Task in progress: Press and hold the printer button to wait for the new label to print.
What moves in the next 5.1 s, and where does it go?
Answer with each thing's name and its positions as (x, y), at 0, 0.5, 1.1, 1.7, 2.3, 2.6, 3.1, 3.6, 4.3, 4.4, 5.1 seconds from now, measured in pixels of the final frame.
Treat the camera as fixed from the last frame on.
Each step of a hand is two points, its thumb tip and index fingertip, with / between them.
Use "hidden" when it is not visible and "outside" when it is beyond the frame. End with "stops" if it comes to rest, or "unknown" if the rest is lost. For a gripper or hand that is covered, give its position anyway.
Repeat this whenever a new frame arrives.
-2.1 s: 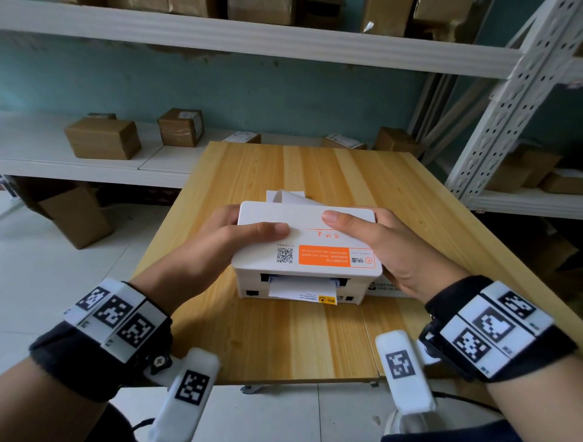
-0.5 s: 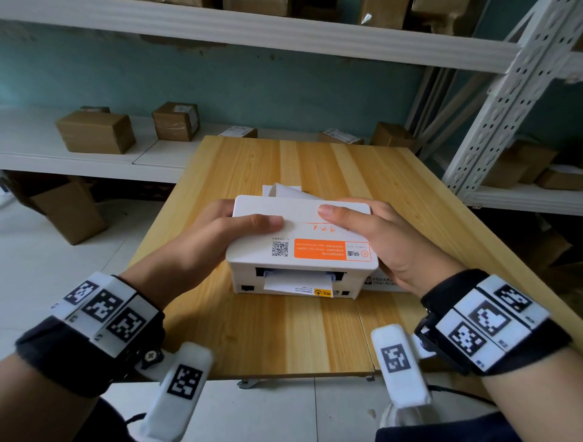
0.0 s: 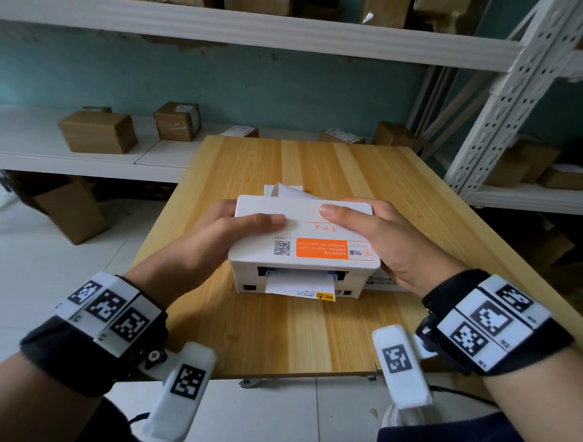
right hand: (326, 209)/(316, 219) (325, 209)/(315, 221) (324, 210)/(315, 222) (324, 210)/(316, 223) (324, 210)/(313, 222) (324, 209)/(314, 223) (329, 202)/(315, 221) (337, 193)/(323, 225) (338, 194)/(325, 224) stops

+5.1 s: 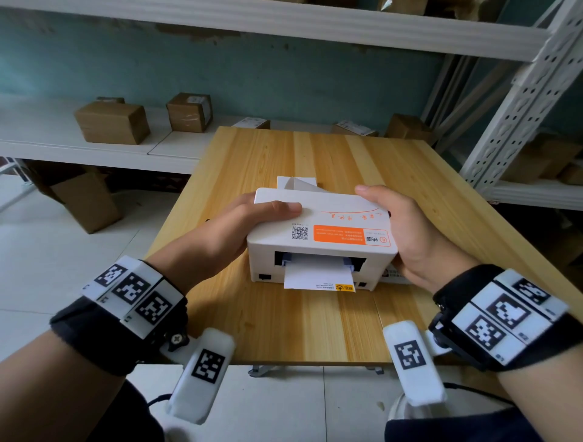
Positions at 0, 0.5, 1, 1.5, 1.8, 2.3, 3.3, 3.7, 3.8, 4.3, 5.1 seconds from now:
left hand: (298, 208)/(315, 215) (298, 208)/(315, 215) (298, 207)/(314, 214) (298, 206)/(311, 214) (298, 207)/(309, 216) (297, 208)/(310, 223) (278, 188)/(286, 218) (276, 186)/(281, 213) (275, 187)/(281, 213) (279, 182)/(278, 215) (283, 183)/(276, 217)
right hand: (354, 188)/(345, 214) (352, 194)/(340, 220) (347, 200)/(336, 221) (347, 201)/(335, 217) (347, 201)/(336, 216) (346, 201)/(337, 216) (356, 190)/(352, 207) stops

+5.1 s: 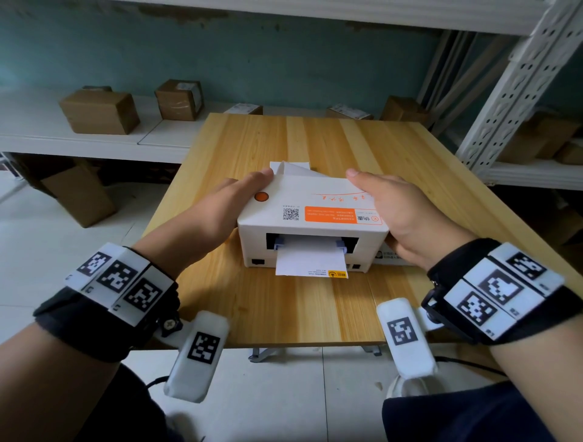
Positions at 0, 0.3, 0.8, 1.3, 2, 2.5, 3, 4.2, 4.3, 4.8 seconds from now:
left hand: (273, 166)/(268, 202) (267, 166)/(264, 197) (265, 166)/(265, 192) (264, 166)/(267, 192) (268, 169)/(266, 198) (267, 171)/(267, 198) (271, 171)/(269, 198) (272, 174)/(282, 189) (272, 174)/(282, 191) (265, 173)/(276, 179)

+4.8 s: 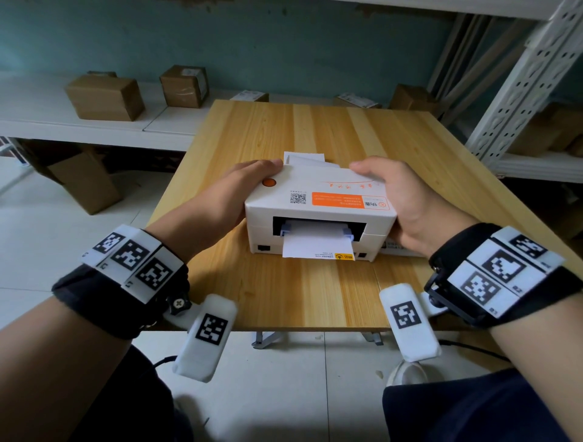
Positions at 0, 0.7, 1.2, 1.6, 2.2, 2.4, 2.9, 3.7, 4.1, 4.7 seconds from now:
left hand: (272, 158)/(283, 165) (277, 160)/(289, 178) (277, 161)/(288, 179) (278, 162)/(288, 170) (279, 163)/(287, 183) (279, 163)/(285, 183) (281, 164)/(286, 181) (279, 163)/(287, 186) (281, 162)/(286, 180) (279, 160)/(290, 189)
right hand: (349, 165)/(339, 182) (348, 167)/(345, 185) (353, 161)/(338, 181) (357, 155)/(334, 177) (356, 157)/(334, 182) (354, 158)/(333, 185) (352, 159)/(336, 184) stops

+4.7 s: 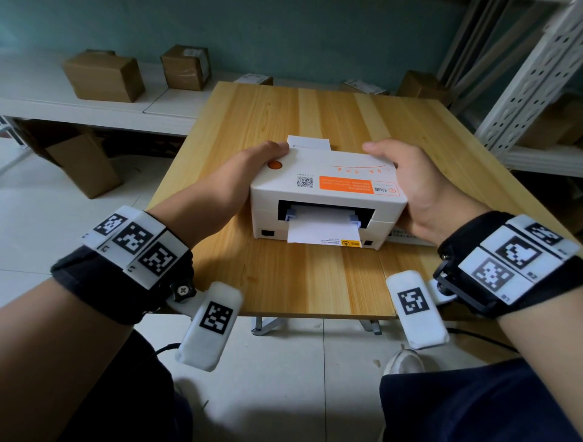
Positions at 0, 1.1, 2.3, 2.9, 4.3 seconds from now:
left hand: (286, 142)/(296, 172) (285, 143)/(297, 174) (275, 130)/(282, 152) (282, 137)/(292, 175) (318, 166)/(289, 145)
right hand: (360, 146)/(348, 170) (361, 146)/(347, 170) (366, 139)/(344, 173) (365, 141)/(378, 126) (369, 156)/(382, 137)

